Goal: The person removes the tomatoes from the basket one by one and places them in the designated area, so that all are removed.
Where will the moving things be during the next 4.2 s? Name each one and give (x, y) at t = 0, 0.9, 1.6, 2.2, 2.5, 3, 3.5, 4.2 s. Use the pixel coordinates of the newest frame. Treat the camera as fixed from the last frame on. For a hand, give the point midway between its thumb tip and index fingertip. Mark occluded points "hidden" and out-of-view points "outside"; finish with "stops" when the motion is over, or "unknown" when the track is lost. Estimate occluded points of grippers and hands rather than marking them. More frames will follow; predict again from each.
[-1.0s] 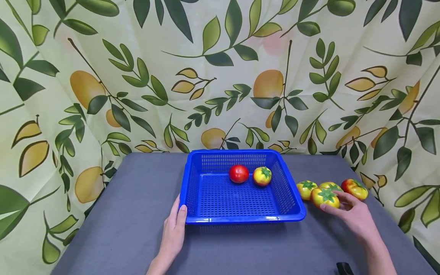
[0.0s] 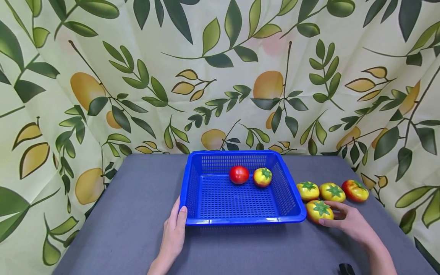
right hand: (326, 212) (331, 209) (340, 200) (340, 197) (341, 197) (342, 196) (337, 197) (298, 193)

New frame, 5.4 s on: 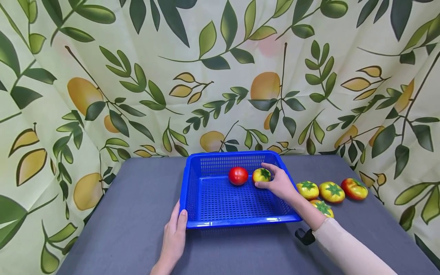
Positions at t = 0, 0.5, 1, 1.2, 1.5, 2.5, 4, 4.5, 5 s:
yellow-red tomato with green top: (261, 177) (258, 180) (254, 189) (249, 190) (242, 194) (241, 198) stops
right hand: (262, 174) (261, 179) (256, 187) (254, 191) (251, 196) (242, 198) stops

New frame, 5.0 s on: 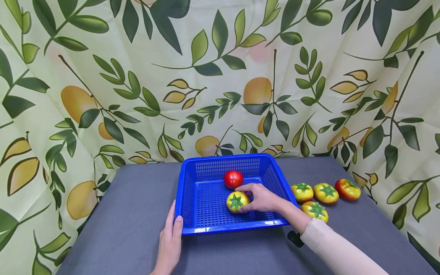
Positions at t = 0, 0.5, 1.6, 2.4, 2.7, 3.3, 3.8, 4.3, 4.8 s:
yellow-red tomato with green top: (238, 202) (241, 196) (257, 195) (286, 186) (296, 189) (327, 196) (345, 197) (345, 207) (340, 213)
right hand: (238, 202) (242, 197) (259, 194) (291, 186) (303, 188) (335, 196) (352, 197) (356, 208) (350, 213)

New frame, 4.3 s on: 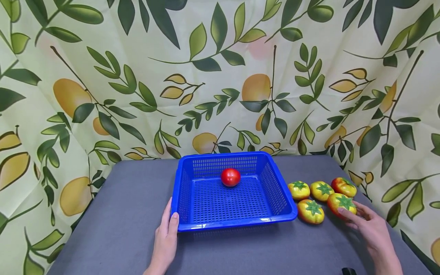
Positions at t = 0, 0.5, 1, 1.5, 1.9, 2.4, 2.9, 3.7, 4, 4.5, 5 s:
yellow-red tomato with green top: (342, 205) (336, 211) stops
right hand: (352, 206) (346, 211) (347, 207) (352, 203) (353, 201) (355, 200) (332, 195) (239, 185) (236, 176) (233, 179) (230, 183)

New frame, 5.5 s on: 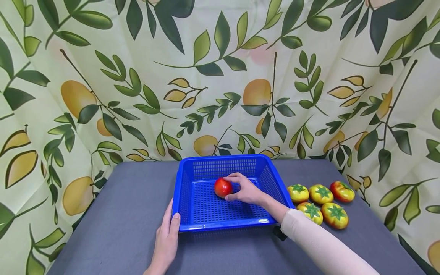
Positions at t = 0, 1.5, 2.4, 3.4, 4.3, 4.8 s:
red tomato with yellow-green top: (223, 187) (217, 215) (215, 216) (214, 214) (216, 208) (224, 199)
right hand: (226, 190) (214, 208) (214, 213) (212, 214) (214, 209) (220, 200)

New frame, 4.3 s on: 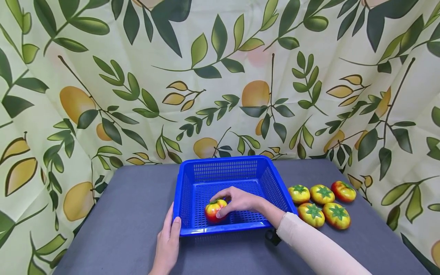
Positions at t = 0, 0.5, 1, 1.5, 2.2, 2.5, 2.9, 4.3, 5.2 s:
red tomato with yellow-green top: (217, 211) (224, 201) (234, 189) (250, 190) (265, 193) (272, 195) (284, 201) (342, 206) (364, 208)
right hand: (214, 211) (221, 202) (230, 190) (249, 188) (265, 192) (272, 193) (285, 197) (344, 202) (369, 203)

